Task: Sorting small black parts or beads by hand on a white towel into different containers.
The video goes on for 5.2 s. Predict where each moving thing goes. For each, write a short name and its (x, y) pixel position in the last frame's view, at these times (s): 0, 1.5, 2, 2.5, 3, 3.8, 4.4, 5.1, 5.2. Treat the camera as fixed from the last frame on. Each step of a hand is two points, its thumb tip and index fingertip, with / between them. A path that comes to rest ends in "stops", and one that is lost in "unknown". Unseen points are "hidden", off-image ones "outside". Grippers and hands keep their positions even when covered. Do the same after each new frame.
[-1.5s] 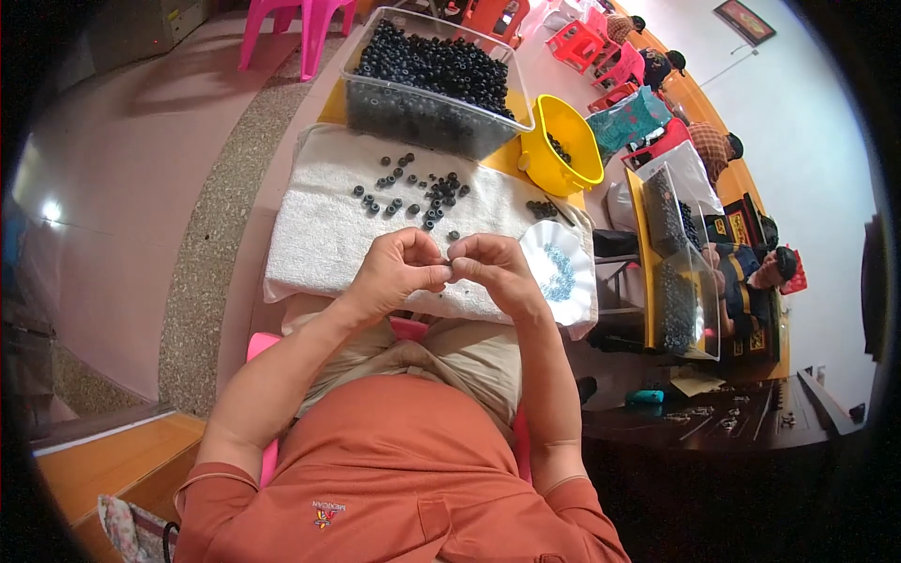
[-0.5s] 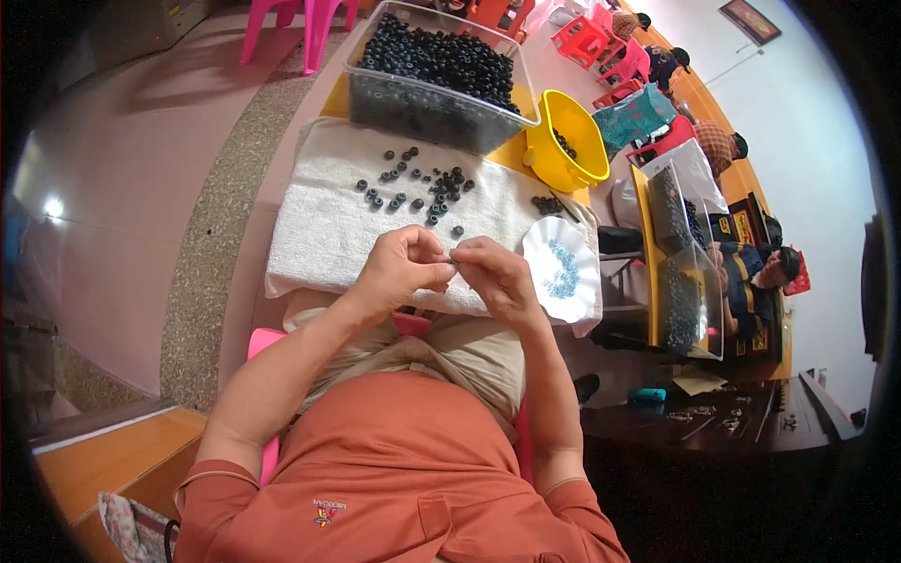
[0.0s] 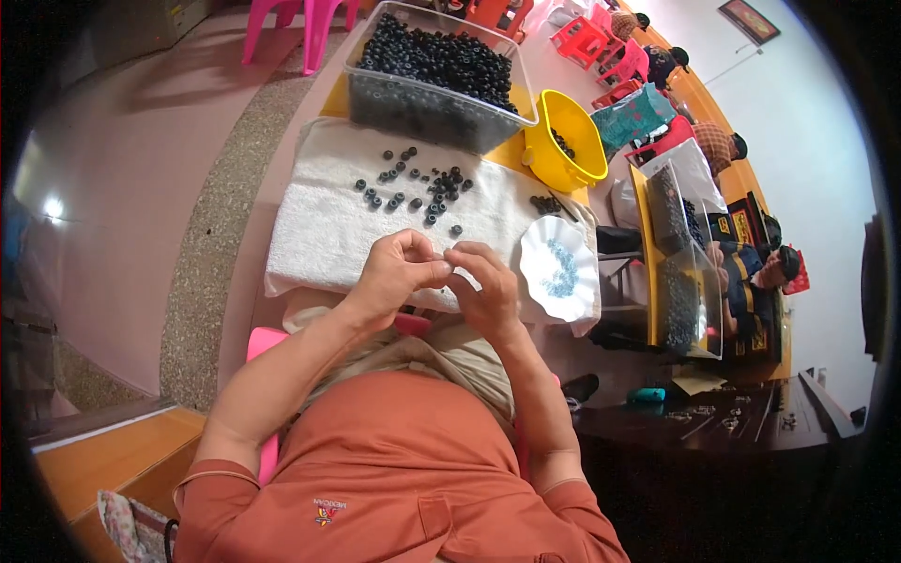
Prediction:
small black plastic part: (456, 229) (456, 229) (456, 229) (456, 229) (454, 228) (445, 254) (452, 255) stops
left hand: (445, 268)/(434, 259) (452, 272)/(441, 265) (441, 255)/(433, 252) (430, 244)/(424, 244) (423, 235)/(416, 236) (442, 256)/(435, 250) (448, 256)/(445, 257) (450, 267)/(451, 258) (449, 266)/(450, 256)
right hand: (445, 278)/(451, 254) (453, 278)/(459, 255) (569, 199)/(577, 191) (558, 166)/(562, 154) (459, 236)/(459, 224) (441, 272)/(447, 253) (451, 270)/(447, 260) (464, 263)/(459, 252) (465, 261)/(458, 253)

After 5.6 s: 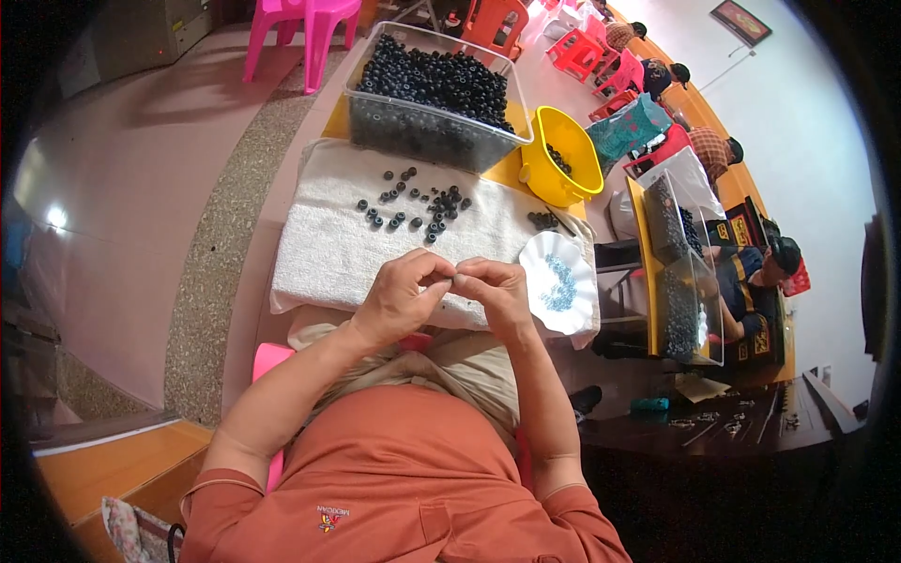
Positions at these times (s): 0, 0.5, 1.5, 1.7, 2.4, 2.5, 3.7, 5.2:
small black plastic part: (453, 277) (456, 288) (454, 291) (453, 291) (451, 287) (451, 287) (453, 288) (462, 255)
left hand: (445, 282)/(449, 273) (447, 289)/(453, 282) (445, 294)/(447, 284) (444, 294)/(445, 284) (442, 292)/(437, 284) (442, 292)/(437, 284) (442, 293)/(429, 287) (431, 263)/(431, 254)
right hand: (461, 281)/(456, 275) (463, 289)/(458, 284) (461, 289)/(455, 284) (461, 289)/(455, 284) (460, 294)/(454, 289) (460, 293)/(454, 288) (464, 294)/(461, 290) (527, 264)/(525, 256)

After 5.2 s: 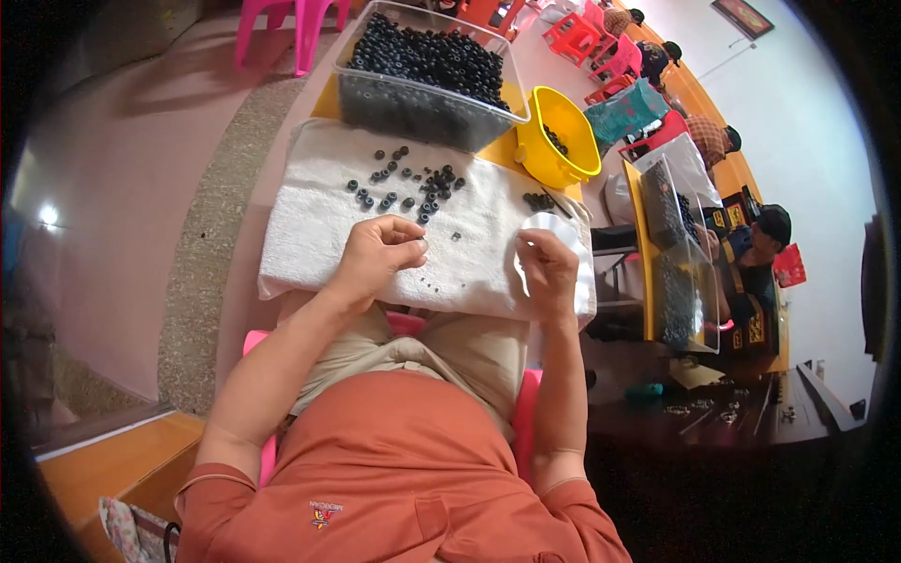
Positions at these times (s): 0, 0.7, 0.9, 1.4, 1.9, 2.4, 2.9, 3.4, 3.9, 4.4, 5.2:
left hand: (423, 244)/(423, 234) (428, 252)/(429, 242) (428, 255)/(429, 244) (429, 256)/(429, 246) (430, 257)/(429, 247) (431, 258)/(430, 249) (430, 253)/(431, 246) (439, 260)/(442, 257) (453, 283)/(447, 269) (453, 284)/(447, 270) (447, 269)/(439, 264)
right hand: (523, 245)/(522, 236) (549, 278)/(547, 270) (541, 279)/(538, 274) (538, 273)/(539, 269) (546, 269)/(542, 260) (547, 266)/(545, 259) (540, 262)/(538, 257) (503, 264)/(498, 262) (465, 280)/(460, 282) (466, 277)/(455, 281) (463, 273)/(458, 259)

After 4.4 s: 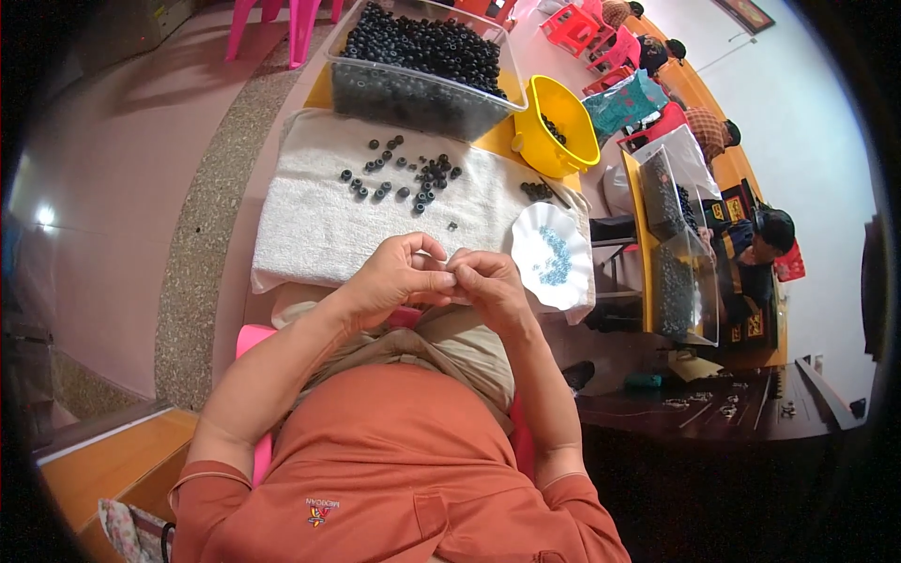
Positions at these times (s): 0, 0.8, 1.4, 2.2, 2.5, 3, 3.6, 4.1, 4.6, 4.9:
small black plastic part: (452, 225) (452, 225) hidden hidden hidden hidden hidden (451, 242) (452, 248) (447, 261)
left hand: (449, 276)/(444, 261) (443, 261)/(435, 256) (437, 252)/(427, 247) (436, 251)/(424, 246) (436, 251)/(424, 247) (435, 250)/(424, 247) (435, 250)/(423, 247) (434, 250)/(423, 247) (441, 261)/(434, 254) (445, 271)/(434, 257)
right hand: (463, 269)/(452, 272) (459, 265)/(454, 250) (458, 229)/(455, 227) (456, 236)/(448, 232) (454, 236)/(447, 233) (454, 239)/(449, 237) (457, 242)/(451, 239) (460, 245)/(454, 239) (457, 250)/(454, 243) (456, 264)/(451, 256)

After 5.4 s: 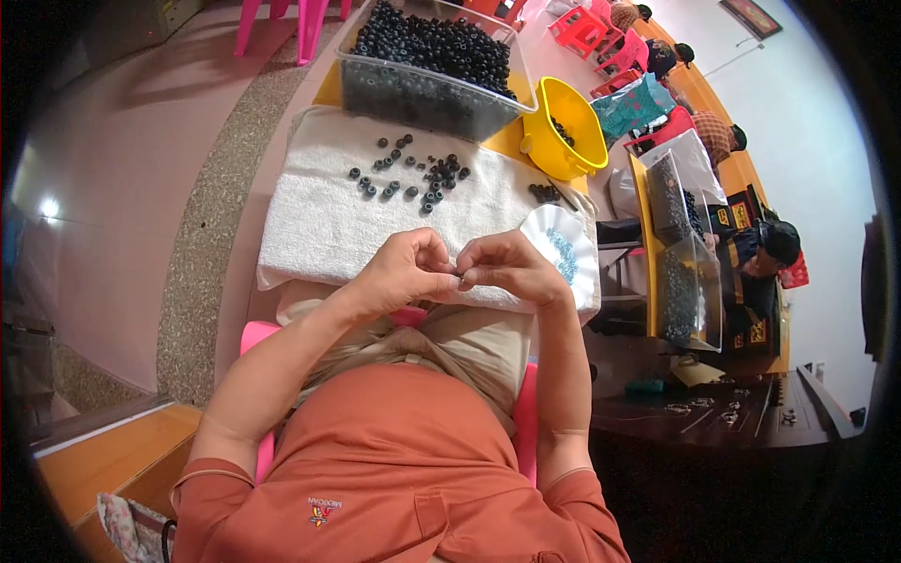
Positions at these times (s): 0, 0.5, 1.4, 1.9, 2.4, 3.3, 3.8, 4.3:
small black plastic part: (458, 273) (453, 273) (458, 278) (455, 275) (456, 279) (455, 260) (451, 251) (452, 259)
left hand: (454, 284)/(446, 266) (453, 281)/(444, 266) (453, 289)/(446, 275) (453, 287)/(445, 273) (453, 291)/(447, 277) (449, 269)/(438, 260) stops
right hand: (468, 280)/(462, 274) (465, 280)/(458, 276) (468, 280)/(460, 274) (465, 282)/(461, 276) (466, 287)/(463, 280) (462, 266)/(463, 254) (450, 273)/(460, 245) (452, 275)/(464, 246)

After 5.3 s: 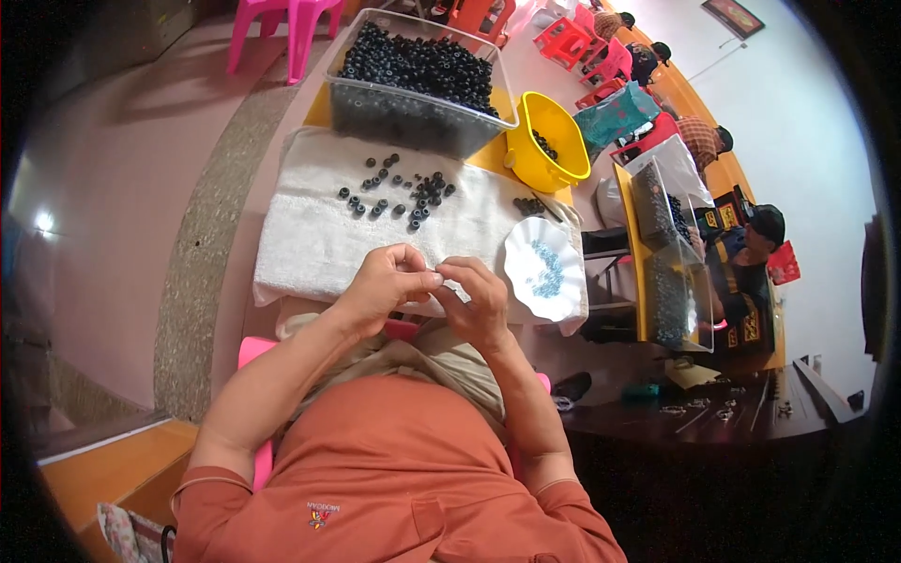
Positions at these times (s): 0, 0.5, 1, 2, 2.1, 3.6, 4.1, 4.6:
small black plastic part: (449, 190) (449, 190) (449, 190) (459, 229) (462, 231) (432, 268) stops
left hand: (436, 278)/(423, 271) (438, 272)/(428, 269) (424, 262)/(418, 261) stops
right hand: (438, 286)/(443, 268) (559, 184)/(568, 171) (461, 204)/(459, 192) (463, 236)/(457, 221) (463, 240)/(457, 224) (422, 274)/(429, 258) stops

